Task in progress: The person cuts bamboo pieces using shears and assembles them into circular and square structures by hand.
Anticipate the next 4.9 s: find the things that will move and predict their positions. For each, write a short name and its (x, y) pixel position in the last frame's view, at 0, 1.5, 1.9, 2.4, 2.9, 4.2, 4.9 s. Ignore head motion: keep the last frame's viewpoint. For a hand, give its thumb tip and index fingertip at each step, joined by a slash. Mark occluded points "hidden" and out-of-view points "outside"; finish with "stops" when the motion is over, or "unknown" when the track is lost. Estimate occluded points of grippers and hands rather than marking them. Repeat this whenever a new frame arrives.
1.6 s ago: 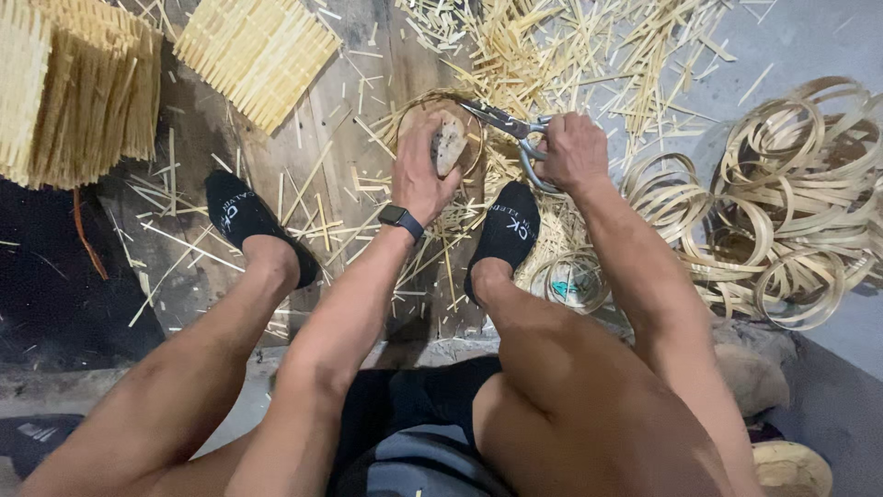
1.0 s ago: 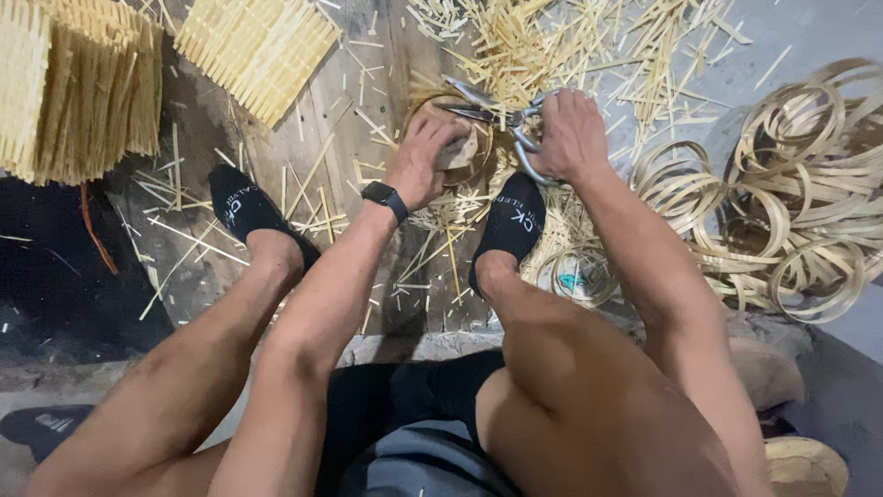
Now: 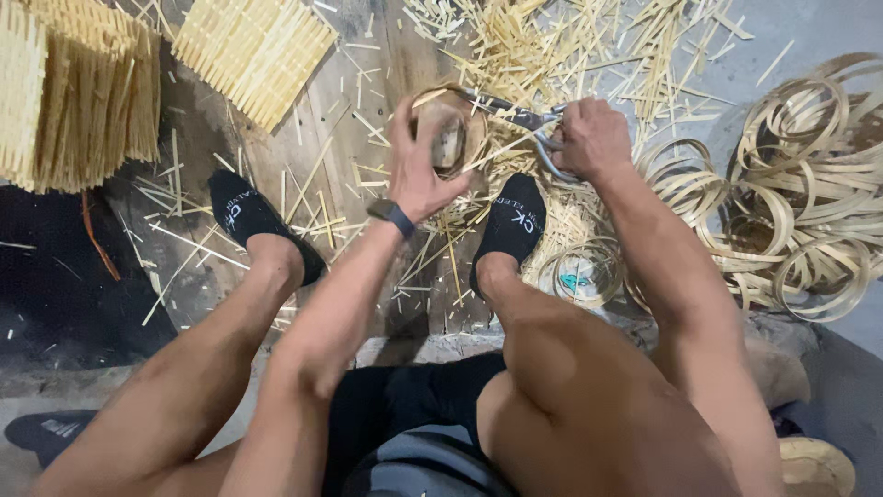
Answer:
large metal shears: (533, 123) (559, 105) (574, 82) stops
round wooden mold with block handle: (450, 138) (444, 143) (451, 148) (456, 151) (451, 138) (468, 157) (487, 141)
round woven bamboo tray with rim: (447, 130) (444, 136) (449, 138) (452, 150) (449, 144) (441, 131) hidden
left hand: (462, 174)/(446, 120) (438, 169)/(436, 106) (423, 111)/(423, 106) (427, 118)/(425, 112) (415, 113)/(413, 108) (416, 119)/(417, 116) (342, 9)/(342, 12)
right hand: (550, 136)/(576, 119) (565, 130)/(590, 122) (522, 139)/(543, 112) (485, 131)/(488, 137) (480, 146)/(485, 160) (453, 171)/(471, 159) (498, 139)/(493, 137)

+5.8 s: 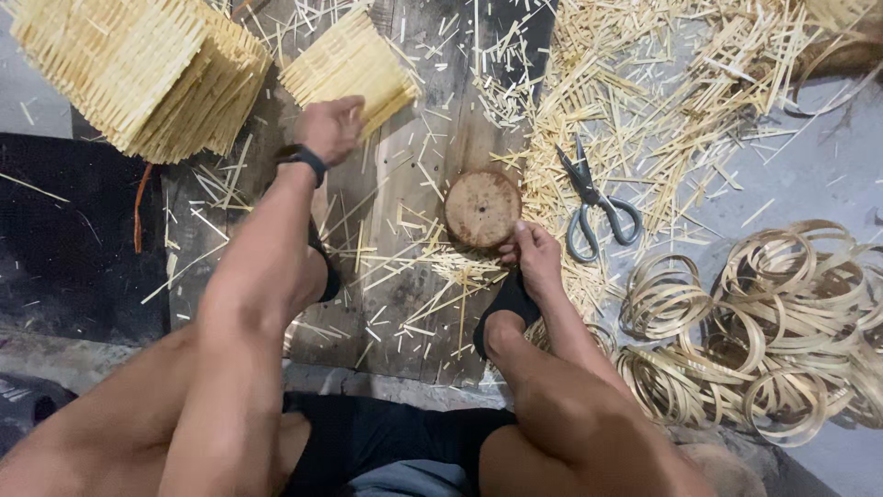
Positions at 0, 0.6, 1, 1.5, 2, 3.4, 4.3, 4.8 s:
woven bamboo mat: (349, 76) (491, 198) stops
bamboo strip ring: hidden hidden hidden (684, 303) (718, 260) (500, 226) (481, 201) (477, 203)
left hand: (355, 121)/(351, 93) (456, 245)/(469, 225) (442, 205)/(436, 192) (402, 185)/(386, 167) (502, 207)/(502, 183) (476, 158)/(469, 183) (443, 187)/(439, 178) (439, 196)/(435, 184)
right hand: (518, 223)/(508, 229) (512, 212)/(521, 214) (516, 213)/(529, 214) (666, 310)/(694, 315) (715, 293)/(708, 284) (570, 177)/(564, 218) (522, 207)/(529, 199) (519, 208)/(526, 204)

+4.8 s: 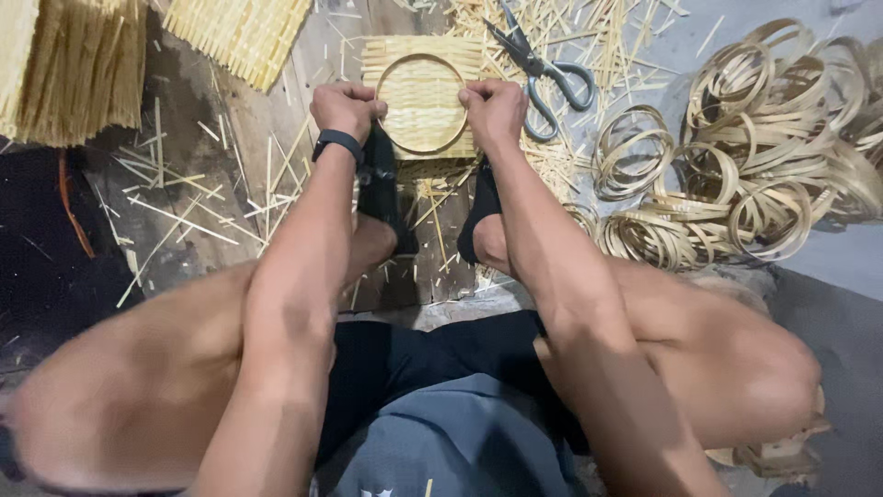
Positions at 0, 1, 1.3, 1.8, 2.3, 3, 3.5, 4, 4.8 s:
large metal shears: (537, 69) (537, 69) (537, 69) (537, 69) (537, 69) (526, 79) (506, 112) (499, 91) (493, 97)
round wooden mold with block handle: hidden hidden hidden hidden (419, 102) (404, 104) (420, 91) (432, 92) (436, 95)
woven bamboo mat: (421, 97) (421, 97) (448, 94) (437, 100) (422, 85) (409, 95) (425, 89) stops
bamboo strip ring: (421, 102) (426, 109) (439, 102) (432, 106) (420, 92) (405, 105) (418, 88) (428, 88) (432, 97)
left hand: (380, 107)/(372, 94) (394, 74)/(388, 67) (443, 50)/(442, 47) (442, 50)/(440, 51) (422, 73)/(420, 37) (433, 120)/(406, 74) (444, 124)/(428, 73) (436, 112)/(404, 63) (454, 114)/(439, 63)
right hand: (465, 93)/(472, 87) (460, 98)/(467, 105) (429, 146)/(424, 162) (468, 81)/(474, 95) (546, 35)/(562, 38) (542, 128)/(561, 98) (505, 133)/(532, 113) (510, 113)/(532, 94) (509, 121)/(535, 100)

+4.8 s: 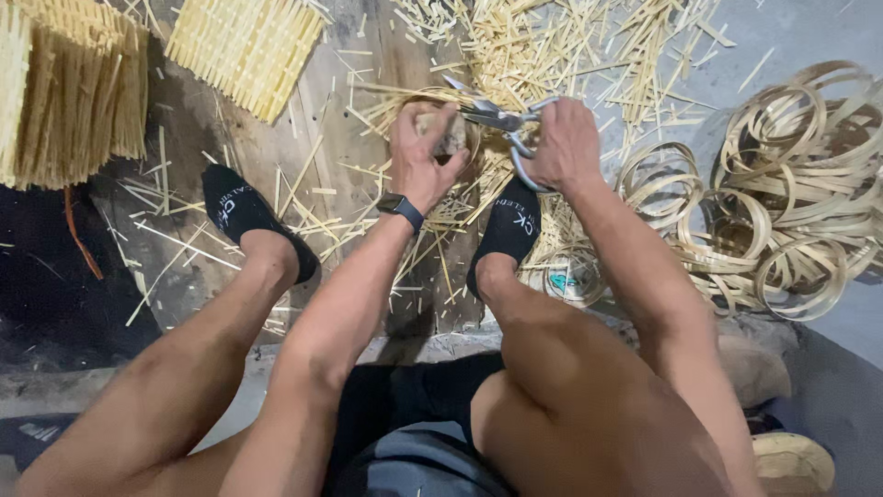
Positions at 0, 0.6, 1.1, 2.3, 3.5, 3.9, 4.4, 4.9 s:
large metal shears: (509, 123) (522, 122) (530, 130) (520, 127) (601, 81) stops
round wooden mold with block handle: (441, 133) (441, 135) (445, 139) (450, 144) (468, 157) (473, 153) (463, 149) (457, 142)
woven bamboo mat: (436, 130) (436, 130) (441, 138) (447, 143) (461, 151) (465, 150) (453, 146) (453, 143)
bamboo strip ring: (437, 134) (438, 134) (440, 138) (444, 143) (460, 147) (464, 146) (453, 146) (453, 143)
left hand: (462, 151)/(445, 101) (455, 162)/(466, 123) (462, 172)/(456, 125) (469, 170)/(475, 137) (443, 97)/(434, 121) (446, 101)/(439, 102) (419, 151)/(415, 143) (424, 159)/(433, 153)
right hand: (525, 148)/(555, 127) (542, 142)/(563, 128) (542, 147)/(564, 136) (535, 146)/(562, 130) (489, 140)/(493, 138) (485, 135)/(491, 138) (484, 161)/(484, 165) (483, 163)/(481, 165)

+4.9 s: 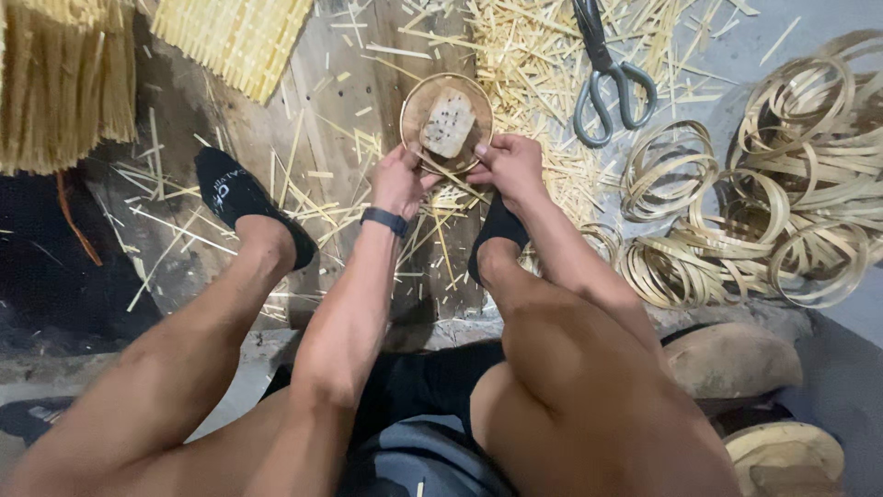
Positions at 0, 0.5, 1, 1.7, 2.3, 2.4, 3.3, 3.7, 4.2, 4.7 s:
round wooden mold with block handle: (447, 123) (454, 140) (462, 150) (440, 135) (389, 128) (389, 128) (389, 128) hidden hidden hidden
woven bamboo mat: (446, 124) (446, 119) (424, 129) outside hidden hidden hidden hidden hidden hidden
bamboo strip ring: (446, 124) (446, 116) (424, 129) outside hidden hidden hidden hidden hidden hidden
woven bamboo mat: (232, 30) (232, 30) (232, 30) (232, 30) outside outside (317, 56) (408, 118) (420, 120) (427, 115)
left hand: (417, 142)/(427, 135) (415, 136)/(410, 118) (399, 87)/(402, 86) (417, 92)/(419, 123) (290, 55)/(244, 13) (282, 49)/(256, 19) (338, 129)/(344, 106) (372, 127)/(341, 108) (371, 131)/(359, 122) (342, 114)/(317, 100)
right hand: (478, 145)/(476, 147) (487, 126)/(483, 128) (479, 141)/(482, 133) (483, 121)/(469, 107) (475, 123)/(466, 139) (481, 125)/(471, 141) (492, 105)/(470, 107) (462, 130)/(478, 128) (469, 131)/(480, 119) (646, 185)/(663, 187)

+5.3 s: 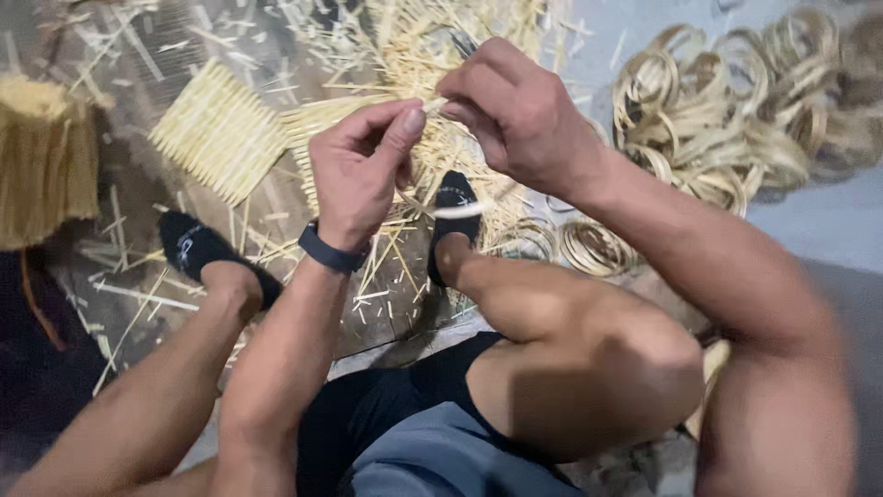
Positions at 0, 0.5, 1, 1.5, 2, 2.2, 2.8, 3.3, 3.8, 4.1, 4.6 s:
woven bamboo mat: (331, 131) (331, 131) (331, 131) (331, 131) (331, 131) (331, 131) (331, 131) (331, 131) (331, 131) (331, 131) (366, 130)
bamboo strip ring: (453, 159) (386, 186) (380, 175) (344, 144) (340, 129) (355, 144) (354, 148) (357, 157) (361, 161) (357, 150) (365, 149)
left hand: (416, 118)/(418, 115) (300, 64)/(342, 142) (284, 73)/(325, 127) (284, 89)/(285, 116) (278, 108)/(280, 111) (307, 141)/(302, 135) (314, 154)/(307, 145) (318, 161)/(308, 155) (319, 166)/(309, 161) (331, 114)/(326, 108) (349, 102)/(351, 103)
right hand: (446, 113)/(445, 93) (353, 150)/(336, 136) (330, 122)/(339, 115) (371, 70)/(374, 112) (381, 118)/(384, 113) (389, 125)/(396, 123) (391, 131)/(399, 125) (394, 141)/(400, 133) (398, 147)/(403, 140) (376, 170)/(381, 181) (369, 187)/(371, 206)

